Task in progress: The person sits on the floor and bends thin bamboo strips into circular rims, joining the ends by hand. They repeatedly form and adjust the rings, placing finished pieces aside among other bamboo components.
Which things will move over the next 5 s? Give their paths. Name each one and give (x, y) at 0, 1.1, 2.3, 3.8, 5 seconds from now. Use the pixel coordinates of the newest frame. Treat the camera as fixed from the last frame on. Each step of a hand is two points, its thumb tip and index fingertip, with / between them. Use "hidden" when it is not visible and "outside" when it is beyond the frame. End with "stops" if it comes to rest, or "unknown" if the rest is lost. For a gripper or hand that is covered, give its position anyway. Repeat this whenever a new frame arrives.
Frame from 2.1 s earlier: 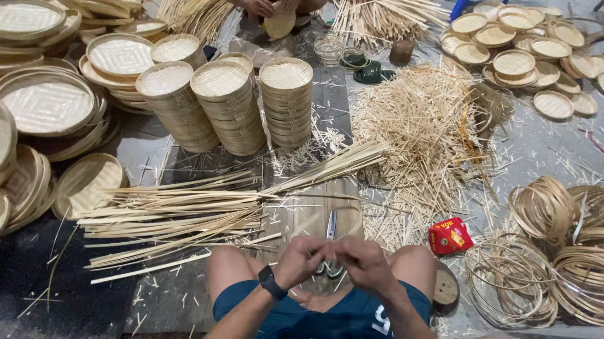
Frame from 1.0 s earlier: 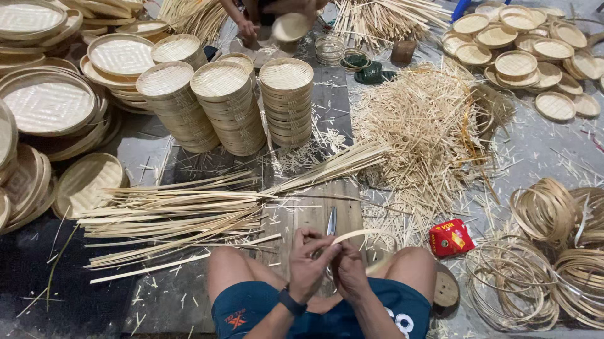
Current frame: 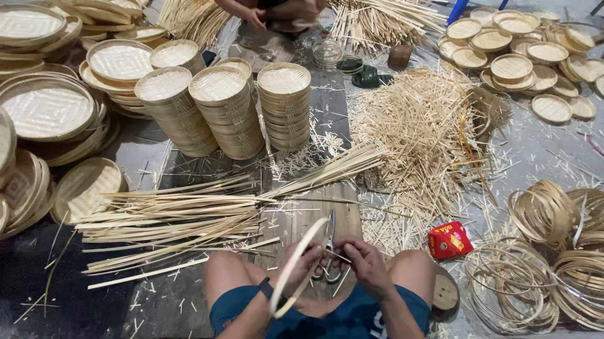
bamboo strip bent into a ring: (298, 266) (314, 291) (369, 280) (346, 326) (321, 293)
thin bamboo binding strand: (338, 255) hidden (353, 281) hidden hidden
left hand: (319, 248)/(324, 248) (323, 245)/(327, 251) (346, 276)/(349, 269) (321, 268)/(328, 275) (300, 253)/(292, 268)
right hand: (344, 246)/(333, 242) (330, 248)/(334, 246) (353, 286)/(354, 303) (331, 285)/(330, 271) (343, 257)/(338, 265)

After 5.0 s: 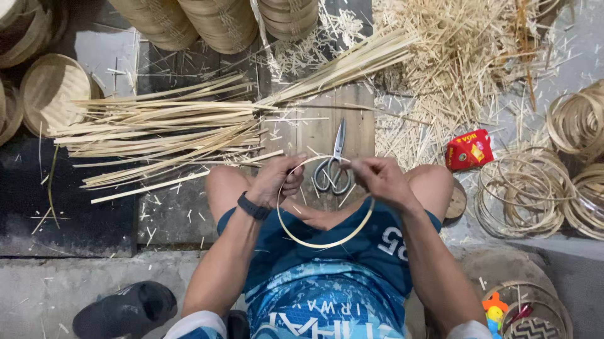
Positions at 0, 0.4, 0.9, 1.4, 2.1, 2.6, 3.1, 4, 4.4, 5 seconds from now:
bamboo strip bent into a ring: hidden hidden hidden (281, 160) (343, 180) (338, 235) (340, 233) (327, 225) (329, 227) (316, 182)
left hand: (302, 158)/(293, 175) (256, 154)/(250, 150) (244, 145)/(244, 144) (303, 163)/(303, 151) (217, 171)/(212, 166) (297, 178)/(289, 187) (312, 170)/(312, 179) (332, 199)/(330, 212) (334, 210)/(332, 217) (288, 182)/(292, 188)
right hand: (353, 165)/(346, 173) (427, 15)/(414, 3) (338, 168)/(333, 170) (330, 168)/(331, 156) (496, 174)/(496, 159) (392, 187)/(394, 205) (378, 174)/(376, 175) (351, 219)/(330, 206) (343, 215)/(343, 203) (368, 168)/(370, 165)

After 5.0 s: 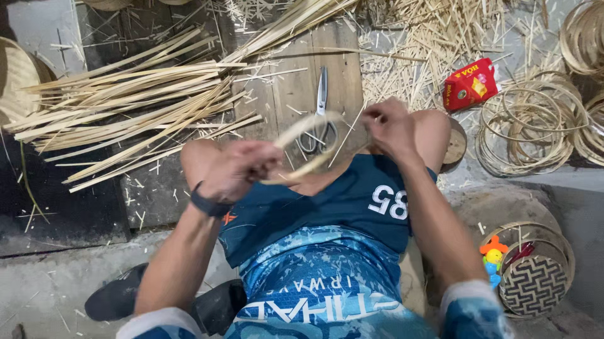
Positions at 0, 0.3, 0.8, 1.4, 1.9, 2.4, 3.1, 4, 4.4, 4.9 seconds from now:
bamboo strip bent into a ring: (302, 148) (254, 128) (245, 142) (236, 123) (254, 108) (264, 114) (286, 118) (296, 119) (354, 175) (275, 118)
thin bamboo binding strand: hidden hidden hidden hidden (283, 140) (287, 147) (289, 152) (246, 71) (266, 100) (285, 127)
left hand: (269, 152)/(276, 158) (207, 147)/(221, 152) (199, 162)/(213, 165) (219, 147)/(233, 146) (251, 144)/(262, 148) (262, 146)/(268, 145) (277, 153)/(284, 149) (281, 139)/(288, 139) (328, 188)/(337, 190) (284, 139)/(285, 141)
right hand: (362, 121)/(364, 117) (338, 147)/(341, 145) (354, 120)/(353, 105) (363, 95)/(363, 97) (327, 146)/(330, 141) (312, 156)/(310, 137) (297, 154)/(293, 148) (300, 172)/(296, 166) (283, 134)/(282, 141) (271, 161)/(265, 161)

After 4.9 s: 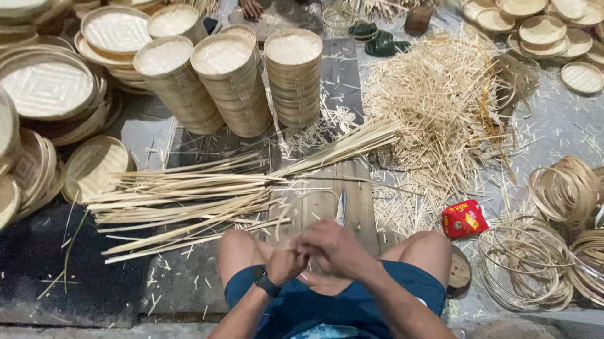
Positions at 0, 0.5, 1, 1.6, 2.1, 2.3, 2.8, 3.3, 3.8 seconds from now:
bamboo strip bent into a ring: (310, 222) (358, 262) (308, 208) (306, 204) (337, 206) (346, 218) (330, 254) (312, 265) (330, 250)
thin bamboo binding strand: (319, 225) (326, 247) (295, 256) (323, 245) (350, 214) (348, 231) (341, 283) (304, 274) (354, 265)
left hand: (310, 245)/(311, 248) (338, 267)/(340, 273) (301, 217)/(305, 224) (312, 234)/(316, 232) (312, 218)/(310, 212) (320, 226)/(316, 217) (315, 220)/(317, 221) (319, 225)/(317, 229) (304, 220)/(300, 223)
right hand: (307, 248)/(302, 247) (315, 226)/(308, 228) (326, 249)/(322, 247) (321, 234)/(321, 228) (333, 217)/(322, 217) (320, 221)/(311, 222) (322, 237)/(320, 229) (325, 231)/(329, 225) (350, 219)/(345, 215)

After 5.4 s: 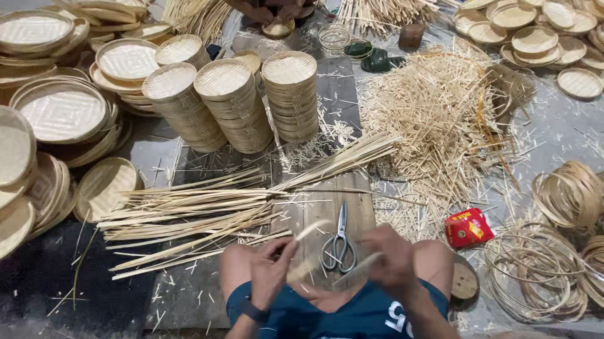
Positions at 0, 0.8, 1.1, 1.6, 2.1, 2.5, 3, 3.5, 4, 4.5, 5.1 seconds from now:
bamboo strip bent into a ring: (304, 252) (335, 316) (335, 317) (321, 285) (318, 242) (322, 244) (310, 215) (310, 216) hidden hidden hidden
thin bamboo binding strand: (359, 267) (290, 305) (290, 307) hidden hidden hidden (365, 252) (361, 255) hidden hidden (355, 272)
left hand: (294, 248)/(294, 246) (303, 244)/(316, 275) (301, 245)/(314, 275) (291, 240)/(283, 259) (278, 212)/(278, 234) (282, 213)/(281, 234) (265, 215)/(273, 237) (265, 217)/(272, 239) (253, 234)/(257, 235) (252, 231)/(249, 227) (261, 231)/(259, 230)
right hand: (372, 246)/(368, 233) (309, 290)/(314, 276) (306, 285)/(311, 274) (329, 238)/(328, 253) (359, 211)/(345, 224) (355, 206)/(348, 222) (355, 234)/(334, 240) (360, 232)/(335, 239) (351, 191)/(348, 196) (343, 237)/(339, 236) (346, 243)/(340, 247)

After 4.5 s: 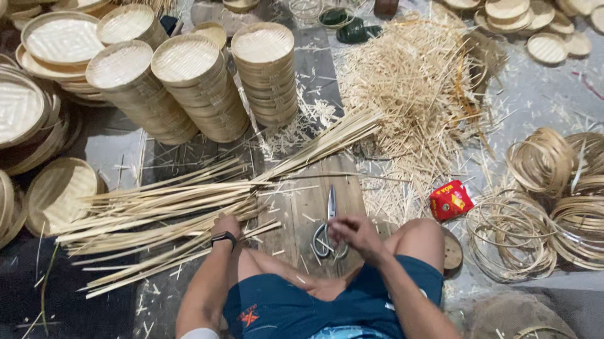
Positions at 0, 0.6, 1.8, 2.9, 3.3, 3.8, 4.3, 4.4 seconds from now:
bamboo strip bent into a ring: hidden hidden (323, 235) (335, 302) (336, 281) (335, 285) (335, 277) (328, 236)
thin bamboo binding strand: hidden (347, 255) (443, 224) (382, 258) (359, 271) (393, 248) (372, 237) (368, 235)
left hand: (236, 222)/(232, 218) (246, 222)/(244, 220) (235, 256)/(235, 259) (286, 234)/(285, 248) (311, 245)/(315, 253) (328, 257)/(330, 263) (325, 248)/(325, 255) (300, 214)/(305, 219)
right hand: (335, 224)/(329, 222) (336, 228)/(330, 232) (440, 200)/(439, 187) (371, 219)/(376, 234) (355, 260)/(337, 248) (348, 269)/(340, 261) (346, 264)/(354, 243) (377, 242)/(373, 221)

